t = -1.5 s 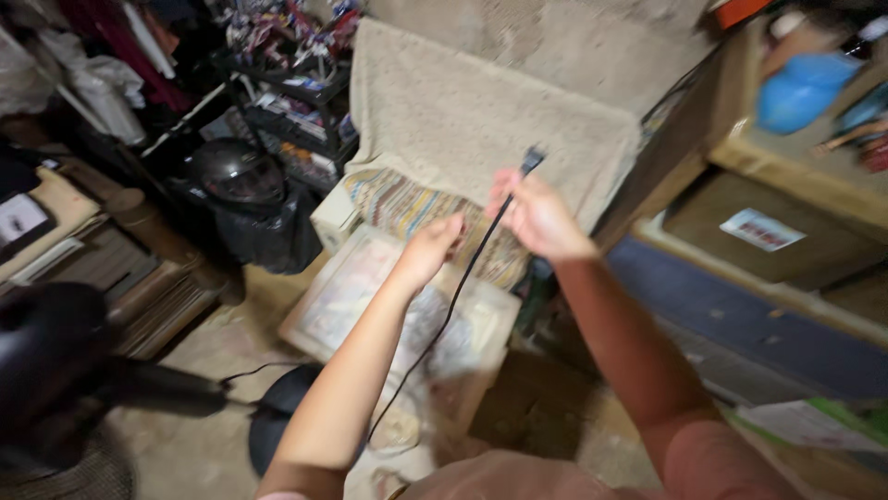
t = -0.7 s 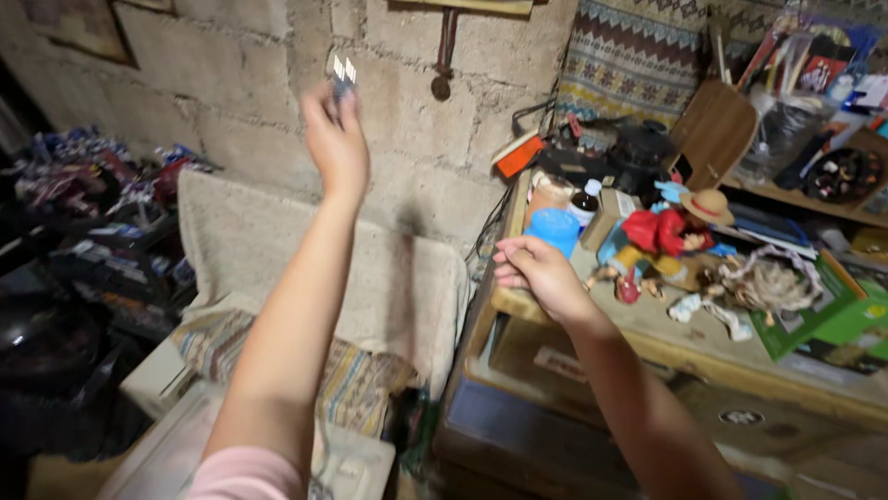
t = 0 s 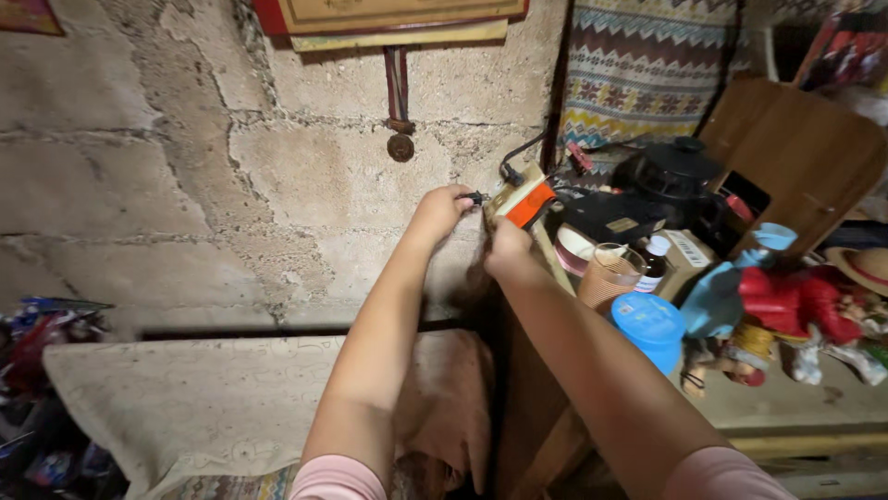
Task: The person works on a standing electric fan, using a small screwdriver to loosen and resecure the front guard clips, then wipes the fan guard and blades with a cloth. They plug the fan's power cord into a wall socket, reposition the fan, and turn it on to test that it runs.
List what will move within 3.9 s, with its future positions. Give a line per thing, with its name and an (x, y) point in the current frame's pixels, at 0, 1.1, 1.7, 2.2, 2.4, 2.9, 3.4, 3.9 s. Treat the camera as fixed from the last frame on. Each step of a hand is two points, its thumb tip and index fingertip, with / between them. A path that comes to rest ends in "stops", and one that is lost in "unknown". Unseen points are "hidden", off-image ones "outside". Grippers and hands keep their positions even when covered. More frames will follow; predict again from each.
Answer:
left hand: (478, 196)/(478, 186) (475, 187)/(482, 179) (485, 194)/(483, 190) (487, 195)/(478, 170) (440, 264)/(430, 260) outside outside outside
right hand: (489, 206)/(491, 211) (484, 208)/(491, 198) (483, 208)/(491, 196) (482, 203)/(491, 193) (478, 202)/(486, 196) (311, 236)/(314, 222) outside outside

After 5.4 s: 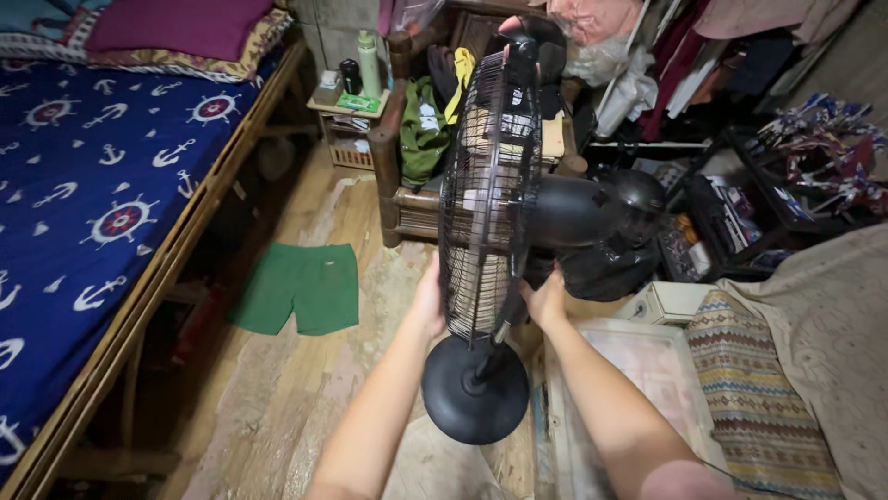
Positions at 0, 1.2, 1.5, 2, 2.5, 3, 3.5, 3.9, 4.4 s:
black standing electric fan: (511, 257) (532, 253) (530, 251) (527, 252) stops
left hand: (439, 249)/(474, 253) (434, 237)/(412, 201) (423, 231)/(414, 199) (388, 233)/(393, 210) (383, 242)/(389, 222) (385, 237)/(397, 223) (410, 243)/(433, 241) (435, 252)/(453, 253) (461, 195)/(478, 201)
right hand: (513, 273)/(550, 243) (593, 177)/(583, 169) (593, 178)/(585, 171) (608, 175)/(593, 167) (595, 236)/(579, 231) (559, 263)/(548, 261) (521, 323)/(499, 315) (523, 339)/(503, 327) (543, 322)/(523, 311)

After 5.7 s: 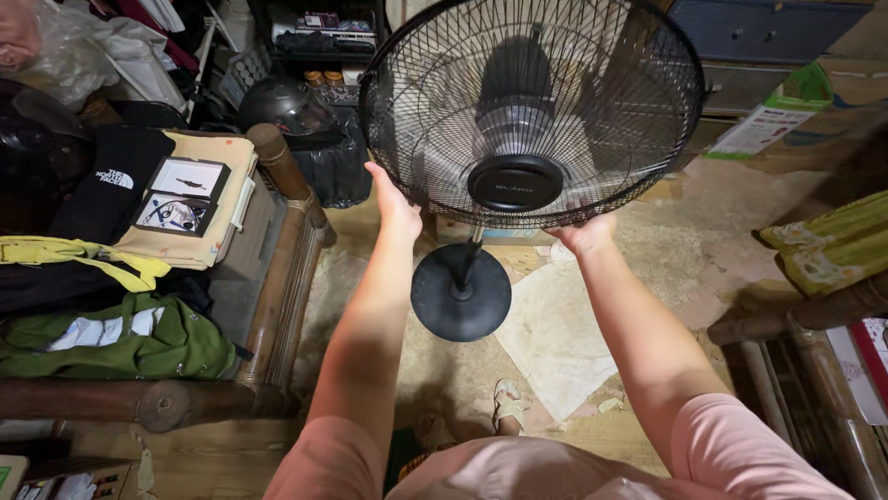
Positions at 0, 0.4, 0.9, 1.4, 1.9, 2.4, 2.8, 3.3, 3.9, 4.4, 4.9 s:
left hand: (363, 159)/(386, 159) (361, 160)/(390, 159) (371, 198)/(391, 199) (398, 243)/(420, 243) (425, 245)/(441, 242) (440, 251)/(445, 243) (446, 251)/(444, 240) (442, 256)/(443, 248) (532, 240)/(537, 239) (559, 211)/(560, 213) (534, 211)/(531, 215)
right hand: (606, 187)/(566, 174) (600, 190)/(567, 176) (594, 207)/(565, 206) (539, 246)/(517, 255) (546, 249)/(526, 250) (504, 231)/(495, 229) (479, 185)/(485, 173) (487, 190)/(495, 178) (568, 209)/(569, 203) (580, 187)/(573, 189) (534, 169)/(542, 151)

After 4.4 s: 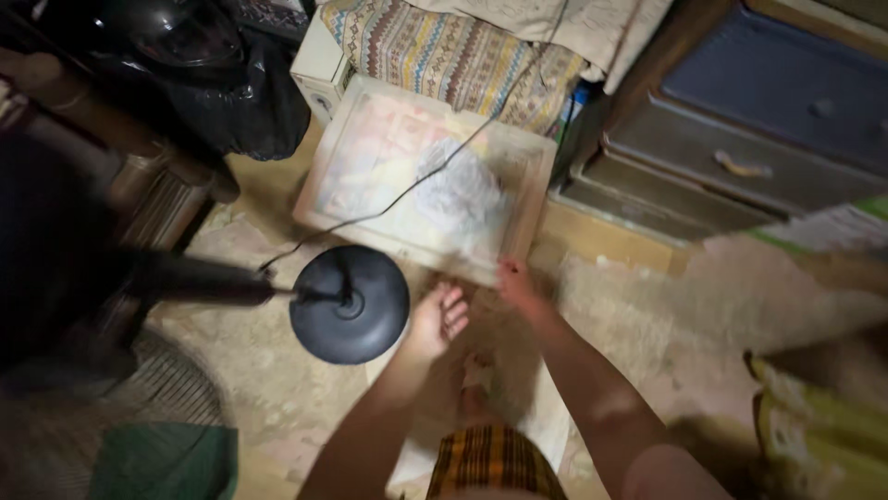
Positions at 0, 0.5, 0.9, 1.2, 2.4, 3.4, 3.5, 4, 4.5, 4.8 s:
light grey cloth: (461, 192) (461, 192) (450, 187) (491, 186) outside outside outside outside (73, 22) hidden
left hand: (441, 279)/(453, 278) (428, 260)/(433, 258) (416, 272)/(419, 270) (431, 248)/(431, 239) outside outside outside outside/(53, 119) outside outside
right hand: (491, 253)/(489, 249) (477, 192)/(497, 171) (469, 190)/(471, 196) (516, 139)/(510, 140) outside/(62, 481) outside outside/(7, 202) (63, 101)/(88, 103) (119, 35)/(147, 34) (101, 34)/(127, 26)

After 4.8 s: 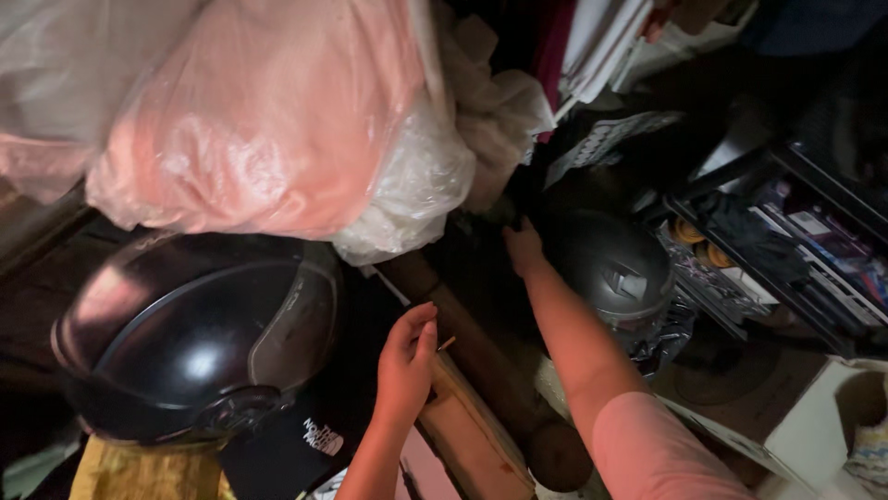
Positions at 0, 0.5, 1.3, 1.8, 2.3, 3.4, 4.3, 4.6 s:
black box lid with white interior: (423, 469) (423, 469) (429, 469) outside outside outside outside outside
small black box tray with cables: outside outside outside outside outside (393, 472) outside (525, 430)
left hand: (431, 326)/(431, 308) (389, 356)/(390, 337) (363, 490)/(368, 467) (398, 485)/(384, 439) outside (388, 454)/(376, 431) (406, 468)/(422, 426) (474, 436)/(477, 392)
right hand: (502, 219)/(521, 205) (514, 273)/(513, 257) (501, 404)/(507, 396) (422, 488)/(421, 474) (400, 432)/(412, 415) (417, 445)/(434, 426) (552, 439)/(525, 411) (564, 492)/(566, 427)

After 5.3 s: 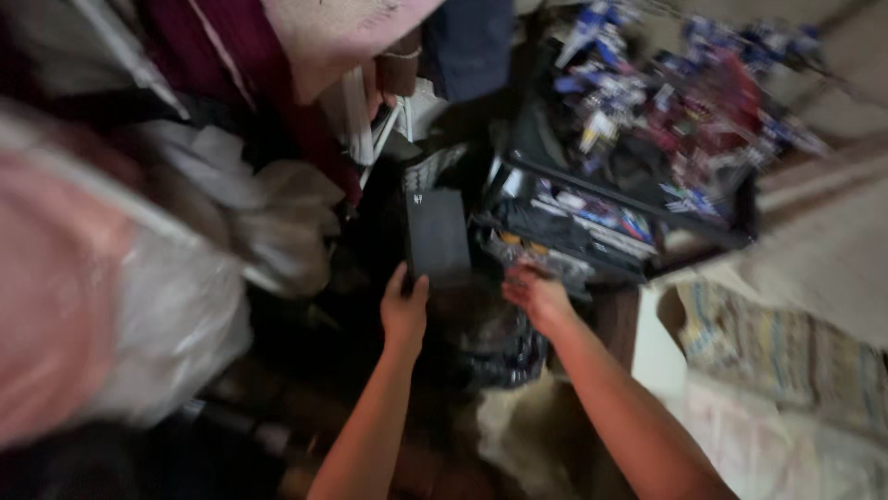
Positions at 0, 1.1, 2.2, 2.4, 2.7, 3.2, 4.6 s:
left hand: (425, 278)/(407, 263) (502, 179)/(499, 176) (507, 479)/(517, 460) outside outside outside outside
right hand: (518, 268)/(517, 259) (525, 195)/(530, 171) (633, 488)/(622, 477) outside outside outside outside

